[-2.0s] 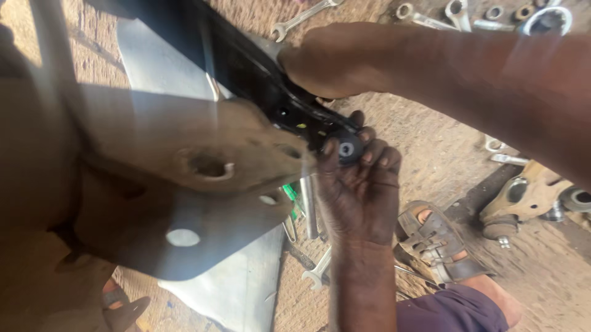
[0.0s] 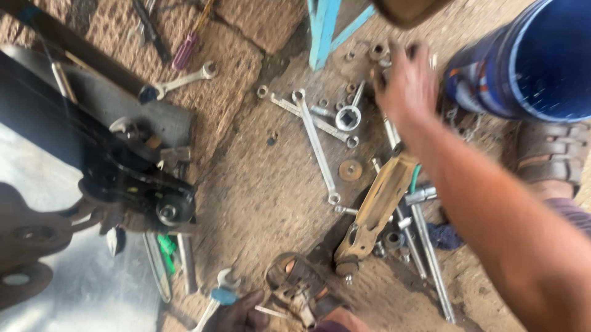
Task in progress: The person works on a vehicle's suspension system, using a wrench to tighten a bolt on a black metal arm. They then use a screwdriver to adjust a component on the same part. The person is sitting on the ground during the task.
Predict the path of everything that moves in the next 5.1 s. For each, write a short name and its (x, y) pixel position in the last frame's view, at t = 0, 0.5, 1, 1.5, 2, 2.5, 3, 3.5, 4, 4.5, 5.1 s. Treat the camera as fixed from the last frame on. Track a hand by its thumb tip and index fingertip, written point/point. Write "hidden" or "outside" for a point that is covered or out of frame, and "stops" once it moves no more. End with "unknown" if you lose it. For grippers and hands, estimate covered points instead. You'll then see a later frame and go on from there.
large rusty washer: (350, 171) (348, 168) (229, 129) (145, 138) (147, 145) stops
large chrome socket: (348, 118) (348, 118) (348, 118) (348, 118) (348, 118) (350, 133) (358, 134) (376, 144) stops
left hand: (259, 309)/(258, 302) (263, 321)/(259, 288) (266, 318)/(240, 268) outside/(233, 287) (234, 311)/(241, 303) (240, 331)/(243, 300) outside/(254, 287) (263, 323)/(261, 292) (256, 325)/(260, 290) outside/(261, 287) outside/(263, 290)
right hand: (377, 76)/(396, 42) (362, 172)/(369, 152) (246, 137)/(246, 128) (163, 150)/(156, 141) (289, 93)/(283, 82) (357, 151)/(369, 134) (351, 140)/(359, 121) (335, 112)/(342, 97) (296, 105)/(288, 93) (159, 141)/(149, 135) (147, 127)/(173, 150)

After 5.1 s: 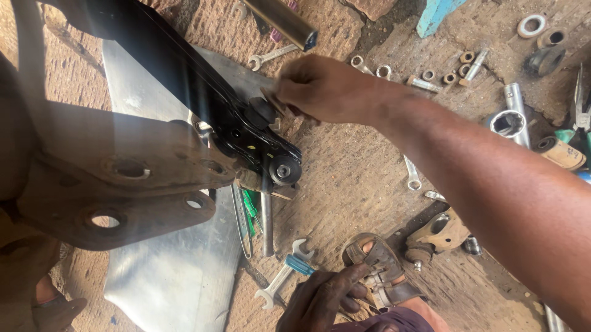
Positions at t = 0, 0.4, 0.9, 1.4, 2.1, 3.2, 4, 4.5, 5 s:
long silver offset ring wrench: (409, 166) (409, 166) (409, 166) (409, 166) (409, 166) (405, 109) (360, 133) (316, 94) (318, 87)
left hand: (384, 319)/(360, 264) (349, 298)/(355, 267) (328, 276)/(328, 265) (348, 303)/(337, 263) (346, 315)/(342, 277) (369, 312)/(353, 264) (272, 133)/(256, 87) (282, 79)/(272, 87) (281, 80)/(267, 99)
right hand: (269, 88)/(286, 114) (273, 89)/(280, 125) (262, 84)/(260, 110) (262, 87)/(268, 117) (266, 85)/(286, 117) (403, 127)/(415, 108) (362, 131)/(350, 106) (305, 98)/(296, 80) (288, 99)/(280, 91)

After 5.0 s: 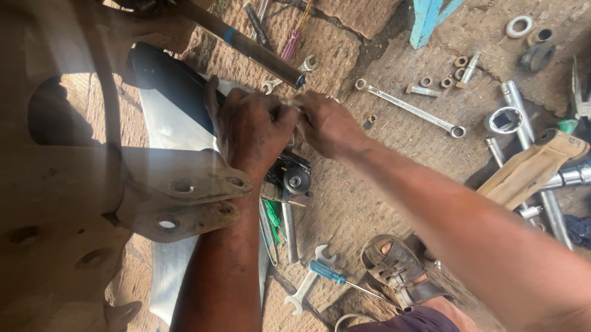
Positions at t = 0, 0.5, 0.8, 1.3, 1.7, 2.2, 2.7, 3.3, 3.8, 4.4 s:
long silver offset ring wrench: (319, 106) (304, 130) (370, 179) (310, 120) (335, 147) (371, 185) (341, 156) (310, 126) (376, 210) hidden
left hand: (289, 103)/(278, 119) (295, 104)/(279, 116) (294, 104)/(280, 117) (299, 102)/(282, 115) (297, 100)/(280, 114) (296, 100)/(281, 115) (302, 102)/(282, 116) (304, 107)/(283, 114) (302, 105)/(283, 115) (293, 110)/(279, 114)
right hand: (297, 116)/(290, 110) (304, 130)/(297, 118) (298, 137)/(311, 154) (310, 120)/(316, 125) (299, 120)/(299, 121) (298, 135)/(310, 154) (301, 124)/(303, 123) (304, 136)/(311, 126) (293, 135)/(315, 148) (289, 118)/(282, 113)

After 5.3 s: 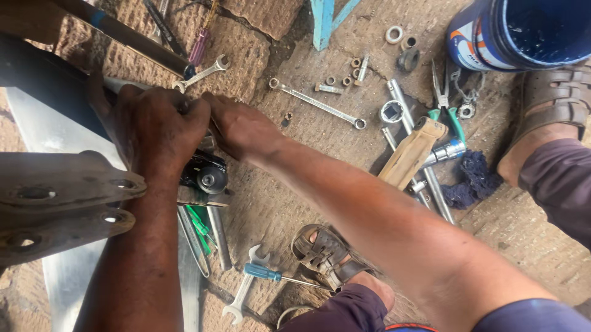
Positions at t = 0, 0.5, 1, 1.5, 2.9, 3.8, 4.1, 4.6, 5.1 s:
long silver offset ring wrench: hidden hidden (289, 175) (271, 180) (295, 193) (293, 175) (292, 169) (257, 143) (222, 118)
left hand: (199, 97)/(182, 108) (197, 100)/(181, 113) (199, 92)/(185, 111) (201, 102)/(184, 109) (203, 93)/(188, 119) (203, 96)/(190, 109) stops
right hand: (198, 112)/(193, 101) (215, 126)/(200, 108) (222, 130)/(238, 131) (199, 135)/(202, 130) (215, 130)/(236, 130) (214, 125)/(218, 118) (208, 125)/(228, 145) (215, 122)/(207, 112) (225, 131)/(240, 128)

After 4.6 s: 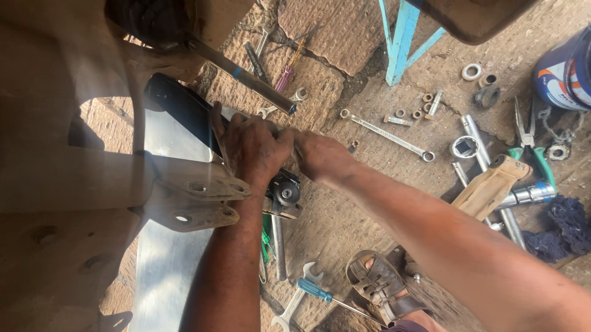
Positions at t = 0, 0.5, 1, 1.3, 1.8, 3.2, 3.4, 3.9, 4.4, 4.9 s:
long silver offset ring wrench: (329, 169) (301, 144) (353, 197) (295, 147) (295, 145) (373, 212) (293, 150) (299, 148) (358, 205) (351, 201)
right hand: (295, 147)/(288, 138) (303, 156)/(315, 154) (292, 152)/(311, 165) (297, 149)/(299, 145) (301, 159)/(304, 149) (306, 151)/(321, 152) (294, 145)/(294, 148) (303, 158)/(317, 158) (299, 153)/(319, 163) (297, 161)/(300, 166)

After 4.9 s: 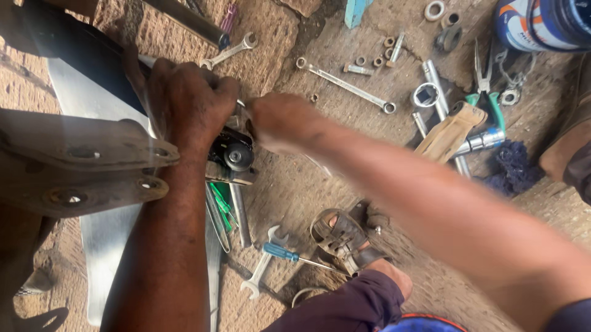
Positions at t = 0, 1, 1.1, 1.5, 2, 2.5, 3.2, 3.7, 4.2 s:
long silver offset ring wrench: (309, 159) (247, 102) (242, 97) (331, 174) (251, 92) (305, 161) (321, 152) (245, 104) (240, 100)
right hand: (246, 117)/(251, 123) (252, 115)/(259, 109) (249, 108)/(245, 100) (261, 110)/(272, 113) (261, 110)/(255, 98) (244, 113)/(255, 120) (250, 116)/(271, 130) (250, 119)/(257, 121) (259, 109)/(246, 94)

